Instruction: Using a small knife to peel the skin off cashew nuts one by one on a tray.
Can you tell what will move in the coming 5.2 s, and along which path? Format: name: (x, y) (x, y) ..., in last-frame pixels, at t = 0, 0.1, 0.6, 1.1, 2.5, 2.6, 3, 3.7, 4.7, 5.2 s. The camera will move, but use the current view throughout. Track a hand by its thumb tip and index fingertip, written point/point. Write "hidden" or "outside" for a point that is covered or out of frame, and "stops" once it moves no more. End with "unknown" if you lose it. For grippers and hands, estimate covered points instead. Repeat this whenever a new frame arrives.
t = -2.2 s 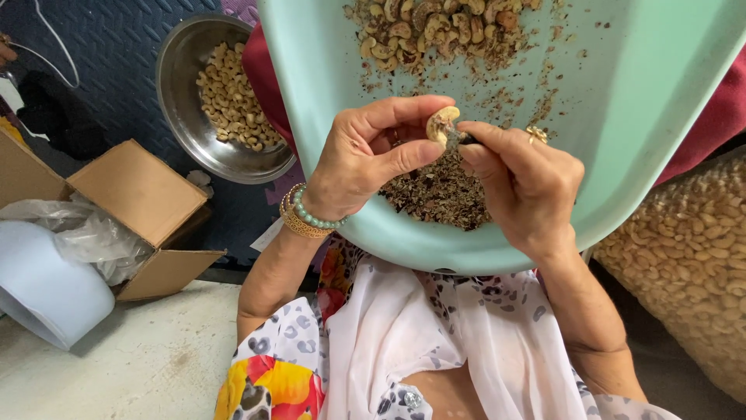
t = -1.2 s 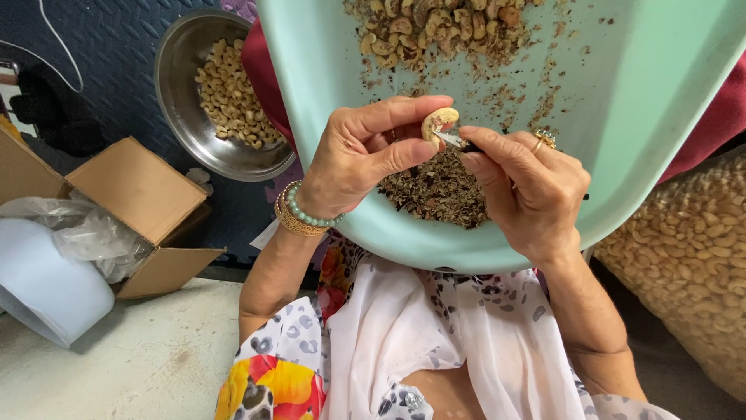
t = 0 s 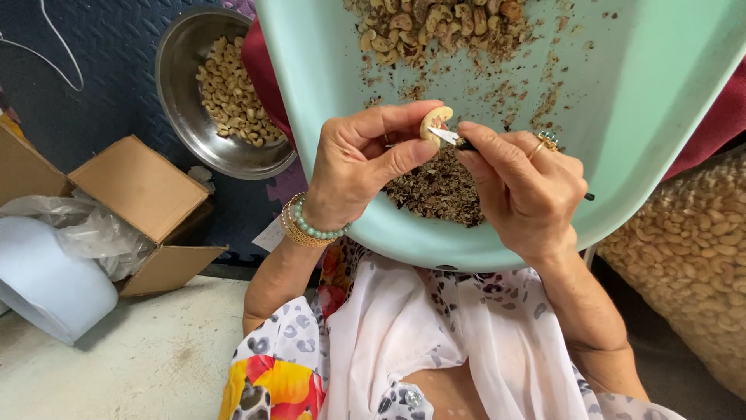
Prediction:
pale cashew nut: (435, 123) (435, 121) (432, 120) (442, 134) (421, 117) (425, 115) (435, 130) (442, 132) (472, 137) (464, 116)
small black-handled knife: (464, 144) (463, 149) (460, 143) (465, 116) (465, 134) (455, 140) (459, 122) (468, 141) (506, 135) (525, 133)
left hand: (429, 156)/(434, 108) (429, 155)/(435, 107) (428, 152)/(430, 108) (432, 159)/(426, 120) (419, 151)/(413, 105) (421, 150)/(415, 104) (435, 162)/(426, 120) (433, 135)/(444, 118) (463, 167)/(472, 111) (452, 151)/(459, 94)
right hand: (466, 147)/(468, 130) (466, 150)/(468, 131) (466, 142)/(466, 126) (464, 126)/(470, 106) (462, 139)/(468, 118) (459, 143)/(462, 122) (467, 125)/(474, 106) (446, 156)/(455, 137) (497, 155)/(500, 138) (525, 135)/(512, 121)

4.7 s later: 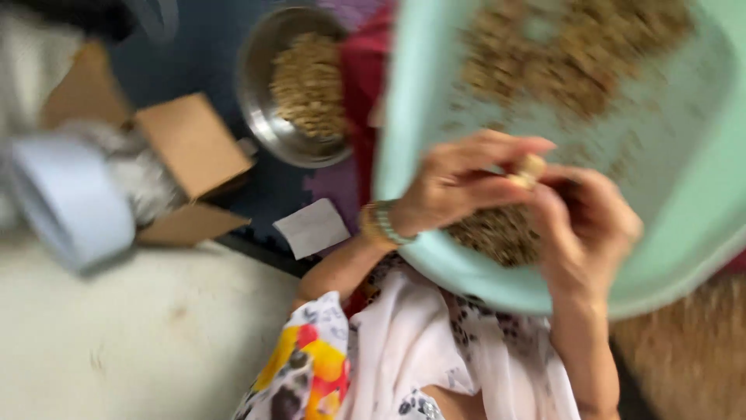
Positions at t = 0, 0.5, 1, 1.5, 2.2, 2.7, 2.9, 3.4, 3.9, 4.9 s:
pale cashew nut: (527, 170) (529, 150) (475, 137) (477, 139) (482, 147) (474, 157) (476, 158) (480, 157) (481, 157) (504, 159)
small black-handled knife: (559, 175) (577, 176) (510, 173) (513, 173) (512, 178) (501, 190) (500, 190) (504, 183) (507, 179) (536, 178)
left hand: (517, 196)/(539, 147) (510, 179)/(528, 129) (459, 151)/(472, 107) (459, 149)/(473, 114) (474, 182)/(478, 125) (477, 192)/(475, 137) (479, 191)/(476, 141) (483, 189)/(479, 143) (476, 190)/(478, 140) (496, 187)/(507, 146)
right hand: (544, 191)/(550, 176) (577, 177)/(565, 163) (512, 179)/(509, 155) (519, 177)/(514, 152) (513, 185)/(507, 165) (503, 196)/(496, 175) (502, 195)/(494, 175) (515, 184)/(504, 164) (516, 184)/(500, 165) (506, 175)/(507, 168)

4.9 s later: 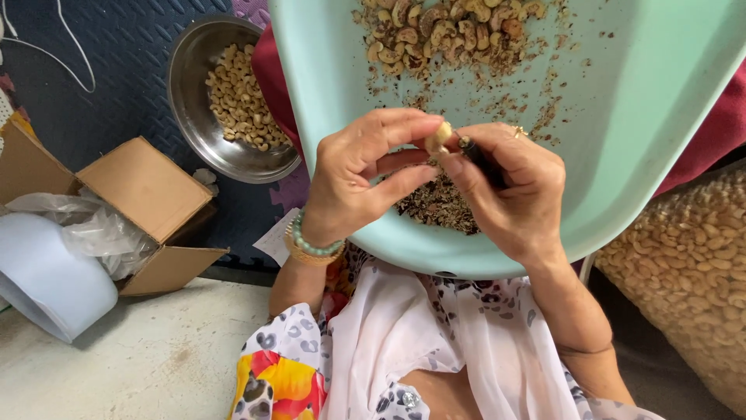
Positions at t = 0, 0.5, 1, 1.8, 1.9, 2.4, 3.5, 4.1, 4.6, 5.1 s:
pale cashew nut: (438, 139) (443, 141) (446, 127) (440, 120) (440, 121) (437, 122) (441, 110) (454, 135) (454, 122) (450, 122)
small black-handled knife: (474, 153) (492, 147) (499, 137) (466, 149) (467, 149) (475, 147) (469, 150) (495, 128) (484, 151) (478, 149)
left hand: (435, 169)/(436, 126) (428, 153)/(442, 125) (432, 153)/(433, 126) (435, 143)/(425, 126) (433, 143)/(428, 126) (423, 139)/(426, 123) (432, 137)/(428, 99) (436, 151)/(438, 115) (445, 146)/(439, 106) (441, 145)/(438, 108)
right hand: (446, 155)/(445, 147) (461, 153)/(458, 144) (485, 147)/(487, 117) (467, 153)/(465, 131) (472, 155)/(466, 128) (478, 154)/(468, 126) (474, 156)/(468, 127) (503, 139)/(498, 112) (490, 157)/(481, 132) (487, 152)/(479, 126)

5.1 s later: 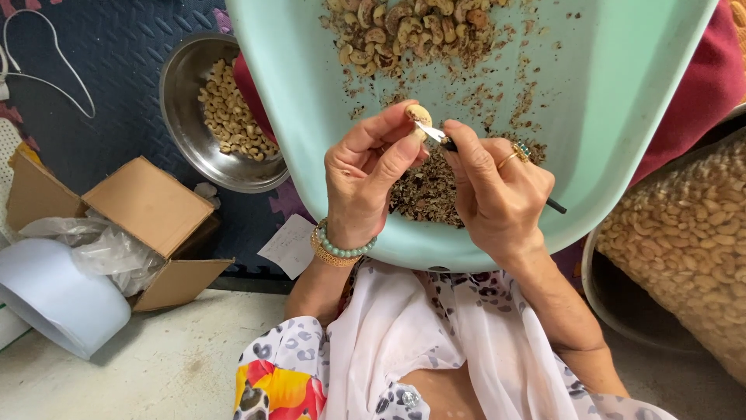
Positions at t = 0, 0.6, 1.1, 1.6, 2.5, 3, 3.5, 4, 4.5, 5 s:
pale cashew nut: (420, 119) (419, 115) (420, 124) (437, 138) (411, 137) (415, 141) (416, 145) stops
small black-handled knife: (449, 144) (449, 150) (448, 143) (470, 141) (446, 158) (448, 160) (449, 157) (460, 151) (454, 158) (452, 158)
left hand: (412, 143)/(407, 106) (412, 139)/(402, 99) (412, 146)/(406, 107) (427, 160)/(432, 127) (421, 151)/(384, 119) (422, 152)/(380, 134) (423, 155)/(379, 142) (425, 162)/(395, 138) (425, 157)/(393, 133) (421, 155)/(386, 133)
right hand: (459, 146)/(447, 121) (453, 157)/(445, 131) (458, 146)/(448, 119) (449, 142)/(447, 121) (453, 160)/(440, 136) (455, 162)/(440, 142) (463, 159)/(449, 136) (469, 159)/(454, 140) (459, 161)/(446, 140) (459, 160)/(446, 142)

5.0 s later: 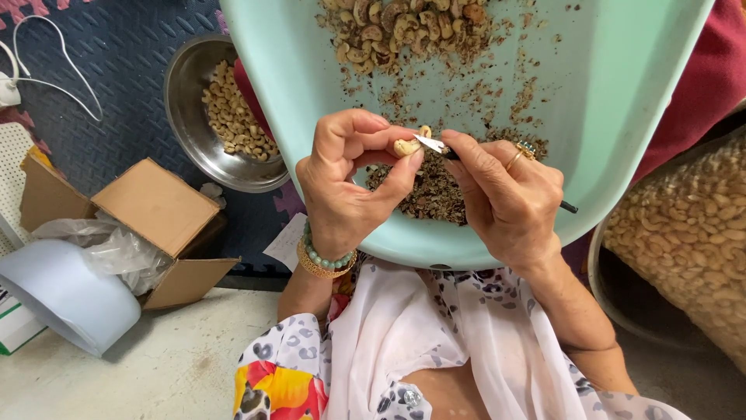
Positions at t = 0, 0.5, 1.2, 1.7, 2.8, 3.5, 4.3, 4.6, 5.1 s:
pale cashew nut: (410, 144) (422, 151) (431, 151) (419, 146) (419, 146) (415, 148) (416, 152) (414, 147) (411, 142)
small black-handled knife: (450, 153) (471, 131) (486, 149) (472, 162) (452, 164) (452, 164) (451, 167) (448, 165) (444, 161)
left hand: (417, 151)/(380, 129) (428, 166)/(402, 137) (432, 172)/(431, 132) (414, 166)/(425, 118) (417, 172)/(422, 128) (411, 171)/(417, 131) (415, 178)/(423, 130) (416, 175)/(419, 124) (417, 171)/(415, 125)
right hand: (457, 154)/(442, 137) (472, 137)/(458, 120) (454, 160)/(456, 153) (463, 166)/(449, 141) (461, 169)/(443, 158) (461, 169)/(443, 157) (458, 171)/(439, 167) (452, 170)/(440, 151) (450, 158)/(445, 142)

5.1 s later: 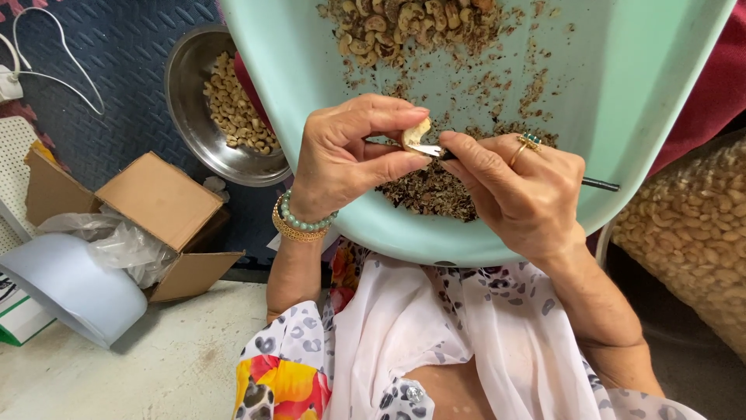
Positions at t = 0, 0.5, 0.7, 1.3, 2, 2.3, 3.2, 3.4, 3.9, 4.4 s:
pale cashew nut: (414, 134) (414, 135) (407, 130) (436, 161) (457, 184) (431, 187) hidden hidden (429, 192) (411, 210)
small black-handled knife: (449, 154) (463, 138) (473, 142) (463, 156) (488, 201) (467, 183) (477, 157) (473, 146) (488, 166) (480, 210)
left hand: (420, 165)/(418, 117) (419, 165)/(418, 113) (411, 162)/(413, 107) (423, 182)/(427, 158) (419, 217)/(414, 208) (425, 218)/(410, 183) (442, 197)/(439, 154) (436, 195)/(433, 158) (428, 224)/(426, 180) (404, 237)/(404, 188)
right hand: (454, 152)/(449, 135) (468, 138)/(469, 121) (468, 149)/(466, 129) (449, 172)/(452, 145) (468, 177)/(457, 168) (446, 157)/(439, 153) (442, 164)/(450, 160) (442, 159)/(455, 153) (455, 181)/(443, 176) (456, 227)/(437, 197)

